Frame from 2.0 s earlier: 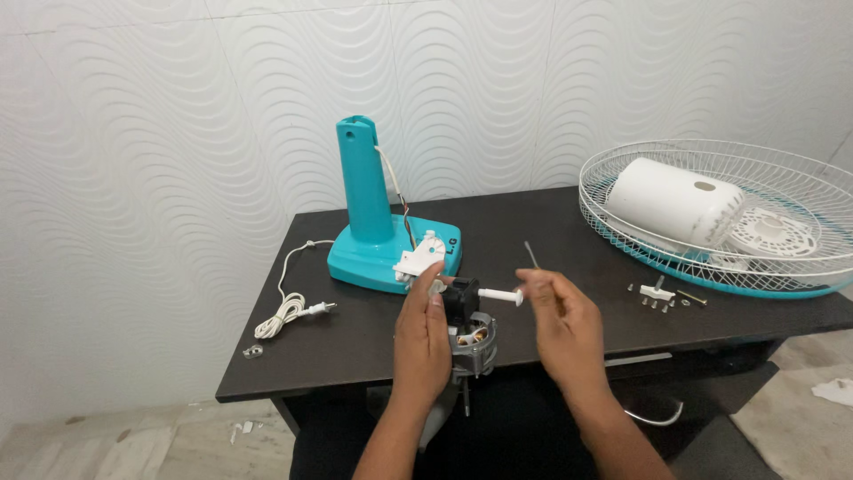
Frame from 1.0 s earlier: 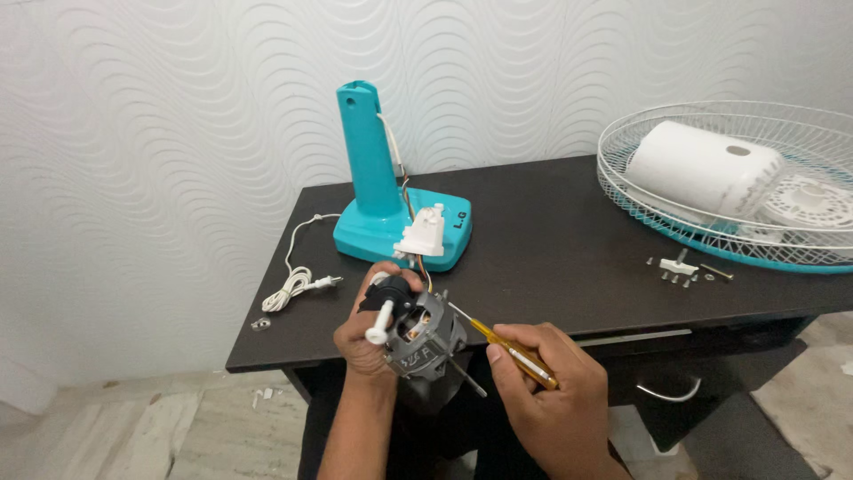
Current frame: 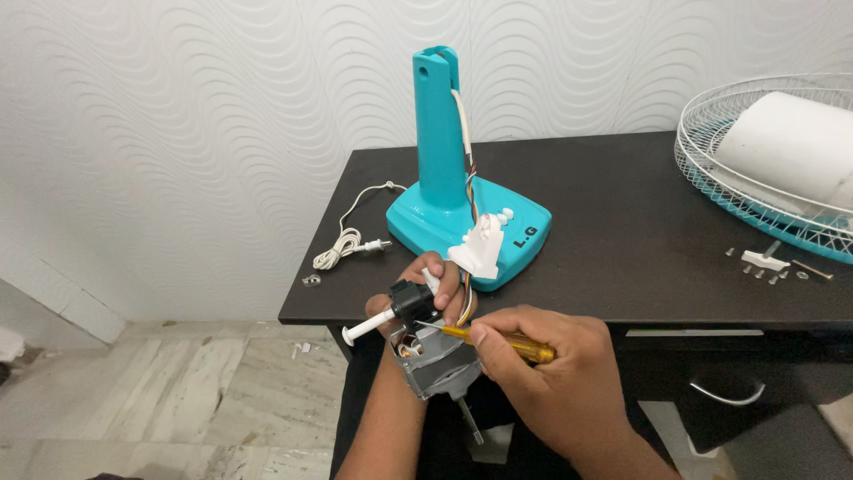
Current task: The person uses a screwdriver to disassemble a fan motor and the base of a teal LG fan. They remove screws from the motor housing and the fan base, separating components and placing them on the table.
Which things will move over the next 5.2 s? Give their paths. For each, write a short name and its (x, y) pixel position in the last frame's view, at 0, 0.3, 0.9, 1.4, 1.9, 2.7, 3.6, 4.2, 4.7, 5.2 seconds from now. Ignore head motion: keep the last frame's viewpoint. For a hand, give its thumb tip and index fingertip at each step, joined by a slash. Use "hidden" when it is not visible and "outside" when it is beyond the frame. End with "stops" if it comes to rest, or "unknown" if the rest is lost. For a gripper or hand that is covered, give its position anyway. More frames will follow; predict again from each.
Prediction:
yellow-handled screwdriver: (485, 337) (485, 338) (482, 326) (489, 315) (596, 277) (571, 226) (675, 217) (700, 280) (678, 271) (670, 275)
grey fan motor with black gearbox: (432, 347) (433, 347) (438, 350) (442, 351) (473, 311) (527, 261) (596, 193) (598, 204) stops
left hand: (383, 309)/(434, 272) (386, 309)/(435, 272) (394, 312)/(443, 276) (400, 315)/(453, 282) (434, 290)/(465, 244) (492, 262)/(501, 222) (584, 247)/(564, 196) (603, 254)/(594, 218) (586, 252)/(590, 224) (598, 253)/(588, 213)
right hand: (479, 331)/(472, 328) (479, 329)/(478, 336) (483, 303)/(485, 342) (502, 287)/(531, 321) (622, 305)/(589, 292) (537, 314)/(555, 228) (666, 238)/(669, 224) (731, 266)/(699, 281) (700, 257)/(675, 272) (694, 262)/(669, 275)

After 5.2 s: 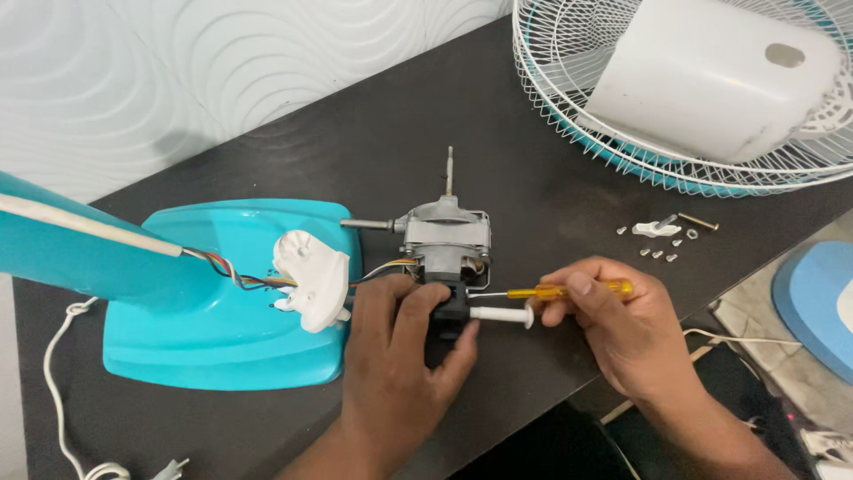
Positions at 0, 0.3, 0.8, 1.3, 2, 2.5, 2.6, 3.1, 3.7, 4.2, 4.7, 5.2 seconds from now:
yellow-handled screwdriver: (553, 292) (547, 288) (544, 291) (547, 287) (544, 305) (543, 298) (543, 301) (544, 307) (549, 313) stops
left hand: (471, 328)/(439, 287) (460, 329)/(432, 288) (461, 331)/(438, 293) (463, 333)/(443, 294) (463, 332)/(427, 290) (458, 336)/(436, 296) (459, 337)/(438, 297) (462, 338)/(441, 298) (463, 335)/(419, 287) (461, 339)/(435, 301) (457, 339)/(437, 304) (457, 339)/(430, 299)
right hand: (578, 274)/(549, 285) (574, 276)/(544, 283) (568, 278)/(540, 287) (582, 273)/(546, 280) (562, 290)/(536, 296) (549, 300)/(543, 286) (551, 295)/(546, 297) (552, 299)/(546, 300) (555, 326)/(560, 308) (550, 338)/(554, 316) (549, 332)/(553, 311) (544, 334)/(547, 320)

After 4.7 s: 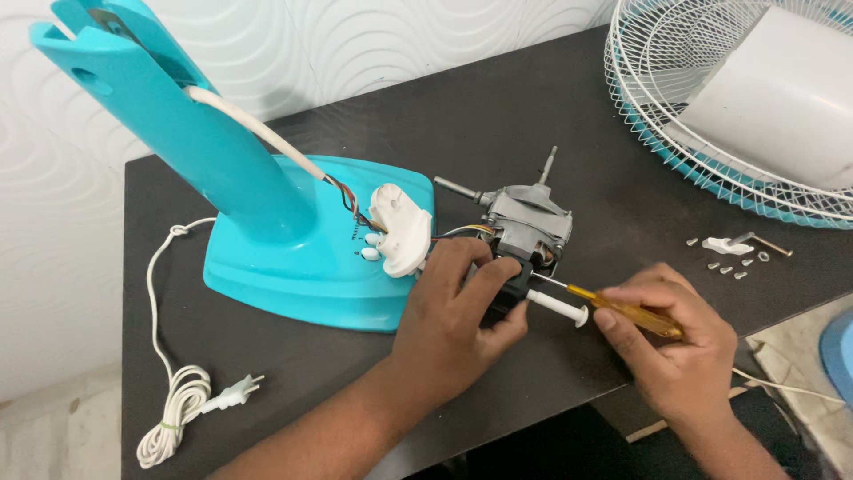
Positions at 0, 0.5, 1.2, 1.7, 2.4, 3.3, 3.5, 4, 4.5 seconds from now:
right hand: (610, 319)/(615, 303) (601, 324)/(607, 311) (602, 321)/(610, 290) (603, 321)/(609, 304) (593, 320)/(600, 300) (643, 301)/(635, 303) (633, 317)/(619, 302) (636, 319)/(609, 322) (619, 322)/(611, 310)

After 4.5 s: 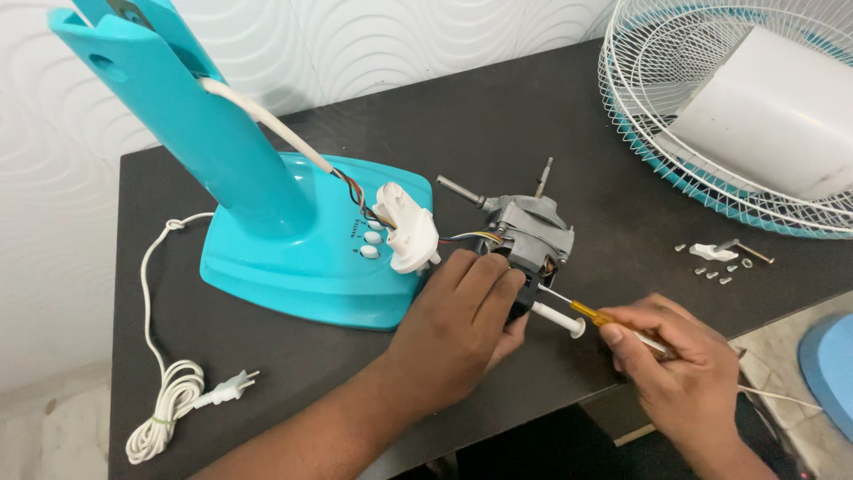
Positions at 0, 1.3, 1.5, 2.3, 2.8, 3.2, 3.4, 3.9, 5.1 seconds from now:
yellow-handled screwdriver: (606, 321) (591, 313) (587, 308) (602, 325) (600, 325) (597, 323) (596, 322) (598, 313) (588, 337)
grey fan motor with black gearbox: (528, 240) (517, 236) (520, 237) (524, 253) (527, 253) (526, 253) (526, 253) (527, 253) (531, 262)
left hand: (518, 327)/(520, 276) (537, 306)/(494, 200) (533, 302)/(485, 196) (526, 319)/(502, 208) (526, 324)/(505, 209) (525, 323)/(503, 211) (525, 322)/(504, 211) (526, 324)/(505, 210) (527, 329)/(512, 219)
right hand: (611, 328)/(603, 317) (586, 327)/(591, 295) (590, 321)/(587, 292) (600, 338)/(596, 305) (603, 342)/(595, 307) (601, 340)/(594, 304) (598, 339)/(589, 303) (604, 331)/(589, 295) (614, 320)/(590, 341)

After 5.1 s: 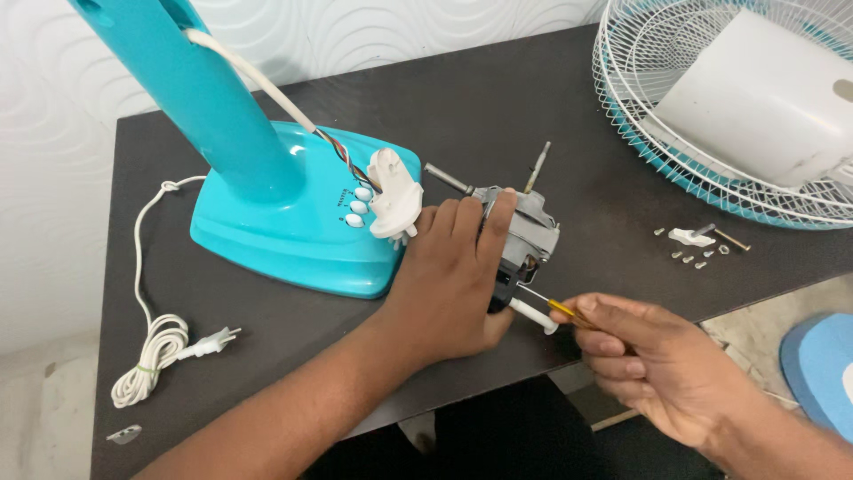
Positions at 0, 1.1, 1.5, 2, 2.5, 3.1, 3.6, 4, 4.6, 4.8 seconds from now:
yellow-handled screwdriver: (576, 316) (586, 314) (590, 323) (587, 322) (592, 321) (585, 326) (589, 323) (584, 318) (587, 288) (589, 275)
left hand: (515, 303)/(505, 192) (526, 303)/(505, 194) (527, 305)/(507, 194) (525, 304)/(508, 192) (524, 306)/(507, 193) (515, 303)/(494, 245) (515, 304)/(495, 245) (513, 311)/(498, 242) (508, 315)/(506, 236) (509, 314)/(505, 234)
right hand: (601, 300)/(577, 320) (575, 328)/(593, 302) (576, 333)/(592, 318) (578, 332)/(590, 317) (577, 332)/(594, 312) (573, 339)/(583, 304) (573, 328)/(585, 307) (594, 320)/(606, 308) (559, 299)/(570, 268) (561, 286)/(564, 257)

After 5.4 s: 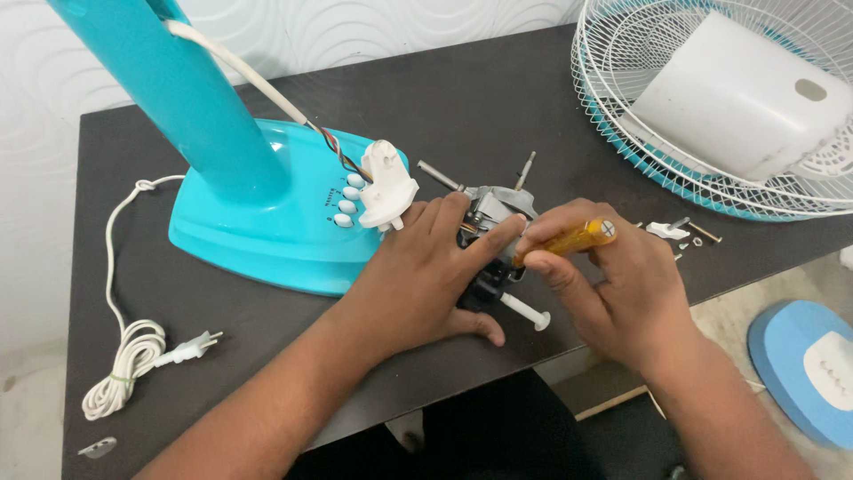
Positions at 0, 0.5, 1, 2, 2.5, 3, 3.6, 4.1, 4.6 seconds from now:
yellow-handled screwdriver: (562, 244) (541, 225) (516, 213) (513, 221) (527, 209) (597, 261) (564, 248) (534, 228) (547, 225)
grey fan motor with black gearbox: (496, 227) (482, 227) (482, 230) (477, 234) (477, 231) (497, 231) (490, 232) (481, 231) (480, 229)
left hand: (502, 343)/(521, 219) (502, 321)/(495, 205) (501, 331)/(483, 231) (499, 326)/(486, 234) (499, 324)/(487, 228) (500, 326)/(509, 221) (500, 328)/(505, 223) (495, 327)/(501, 227) (494, 329)/(500, 220)
right hand: (527, 257)/(536, 234) (506, 243)/(517, 226) (490, 247)/(507, 226) (488, 244)/(496, 247) (512, 230)/(506, 230) (599, 263)/(592, 249) (539, 271)/(536, 240) (498, 254)/(509, 234) (521, 245)/(517, 222)

